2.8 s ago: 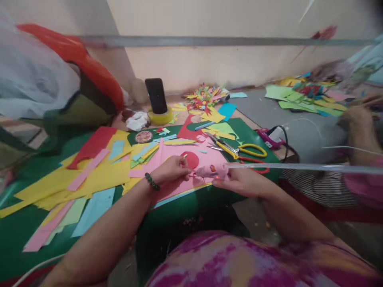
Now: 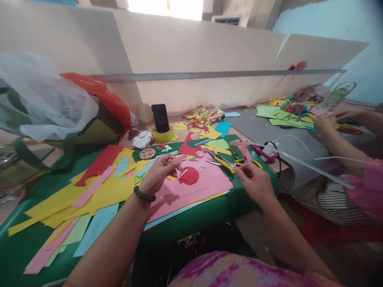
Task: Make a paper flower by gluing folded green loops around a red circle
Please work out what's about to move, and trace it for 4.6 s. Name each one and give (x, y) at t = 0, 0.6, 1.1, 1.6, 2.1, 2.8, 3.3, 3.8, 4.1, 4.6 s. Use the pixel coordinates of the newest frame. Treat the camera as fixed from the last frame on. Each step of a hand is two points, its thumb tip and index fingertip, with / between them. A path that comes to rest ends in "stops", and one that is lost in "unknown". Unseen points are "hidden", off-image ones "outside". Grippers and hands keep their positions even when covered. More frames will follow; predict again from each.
narrow pink paper strip: (179, 159) (190, 162) (190, 162) (189, 164) (189, 165) stops
left hand: (184, 160)/(175, 163) (191, 164)/(180, 165) (192, 164)/(181, 166) (190, 168)/(182, 170) (191, 168)/(180, 171) (193, 171)/(184, 173) (193, 168)/(188, 174) (193, 170)/(188, 169) (187, 166)/(181, 153) (186, 164)/(180, 171)
right hand: (235, 164)/(238, 170) (192, 168)/(193, 169) (194, 167)/(195, 169) (194, 167)/(194, 171) (193, 168)/(193, 171) (190, 166)/(193, 172) (194, 160)/(194, 166) (193, 167)/(196, 162) (193, 169)/(195, 162) (190, 171)/(193, 163)

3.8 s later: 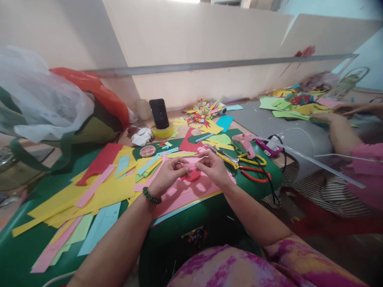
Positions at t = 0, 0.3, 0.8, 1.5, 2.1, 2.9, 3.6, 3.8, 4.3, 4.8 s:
narrow pink paper strip: (191, 163) (189, 161) (189, 164) (146, 151) hidden hidden hidden hidden hidden hidden
narrow pink paper strip: hidden hidden hidden hidden (177, 148) (163, 146) (169, 150) (170, 150) (170, 154) (172, 153)
left hand: (194, 167)/(189, 166) (188, 164)/(182, 150) (187, 162)/(181, 168) (151, 152)/(145, 146) (166, 164)/(164, 159) (159, 144)/(159, 141) (168, 151)/(171, 156) (169, 153)/(172, 153) (172, 152)/(173, 153) (175, 152)/(175, 153)
right hand: (194, 164)/(198, 159) (194, 167)/(197, 159) (192, 169)/(194, 160) (159, 177)/(160, 179) (179, 132)/(184, 132) (168, 148)/(167, 149) (173, 151)/(175, 154) (172, 152)/(171, 153) (168, 151)/(172, 152) (169, 150)/(173, 152)

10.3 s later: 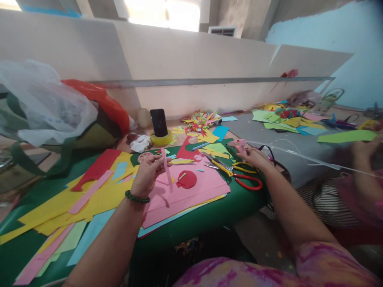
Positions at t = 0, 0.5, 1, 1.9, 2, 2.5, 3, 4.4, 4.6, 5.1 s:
narrow pink paper strip: (166, 168) (162, 163) (156, 159) (163, 157) (163, 157) (156, 158) (160, 158) (169, 157) (171, 159) (174, 161)
left hand: (167, 157)/(162, 158) (162, 154)/(159, 156) (153, 151)/(148, 155) (165, 153)/(158, 157) (166, 153)/(159, 157) (158, 154)/(154, 157) (157, 154)/(152, 158) (170, 156)/(167, 159) (173, 159)/(170, 161) (175, 160)/(173, 161)
right hand: (239, 154)/(244, 155) (186, 169)/(177, 171) (166, 163)/(170, 165) (168, 161)/(175, 163) (171, 157)/(177, 159) (174, 157)/(176, 157) (167, 161)/(173, 164) (170, 159)/(171, 160) (169, 160)/(174, 158) (172, 159)/(175, 154)

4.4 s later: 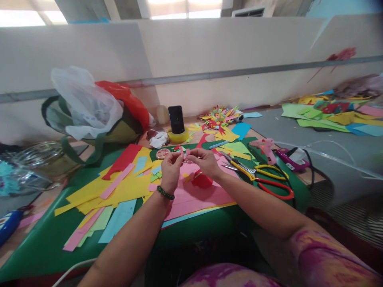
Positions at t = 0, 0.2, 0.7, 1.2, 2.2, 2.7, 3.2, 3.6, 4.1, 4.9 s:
narrow pink paper strip: (184, 155) (187, 156) (190, 159) (191, 160) (192, 160) (192, 160) (191, 160) (194, 161) (190, 161) (178, 176)
left hand: (185, 153)/(183, 156) (189, 156)/(186, 158) (190, 158)/(189, 159) (192, 159)/(190, 159) (193, 160)/(192, 162) (192, 162)/(193, 161) (191, 161)/(193, 163) (195, 161)/(194, 165) (194, 160)/(192, 162) (174, 157)/(174, 158)
right hand: (186, 157)/(186, 158) (185, 158)/(190, 156) (188, 157)/(191, 152) (188, 154)/(194, 157) (189, 156)/(195, 159) (187, 156)/(197, 161) (188, 155)/(193, 157) (191, 153)/(193, 157) (188, 155)/(192, 158) (191, 154)/(194, 155)

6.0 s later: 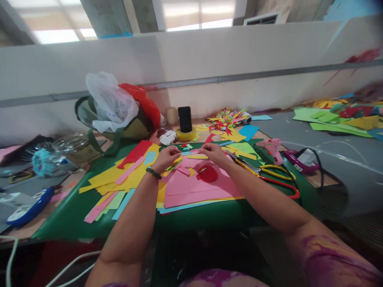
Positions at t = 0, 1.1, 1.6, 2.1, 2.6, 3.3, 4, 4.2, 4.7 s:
narrow pink paper strip: (184, 171) (181, 177) (183, 177) (174, 156) hidden hidden hidden hidden hidden
narrow pink paper strip: (191, 152) (210, 138) (218, 130) (219, 132) (199, 141) (204, 135) (200, 150) (200, 153) hidden
left hand: (183, 154)/(181, 155) (177, 168)/(179, 168) (177, 180)/(181, 175) (178, 153)/(176, 150) (186, 142)/(187, 142) (179, 161)/(178, 153) (176, 168)/(176, 161) (178, 168)/(177, 161) (175, 168)/(174, 159)
right hand: (199, 149)/(202, 153) (205, 140)/(207, 146) (222, 127)/(221, 134) (223, 126)/(220, 134) (206, 139)/(209, 148) (206, 134)/(208, 143) unknown

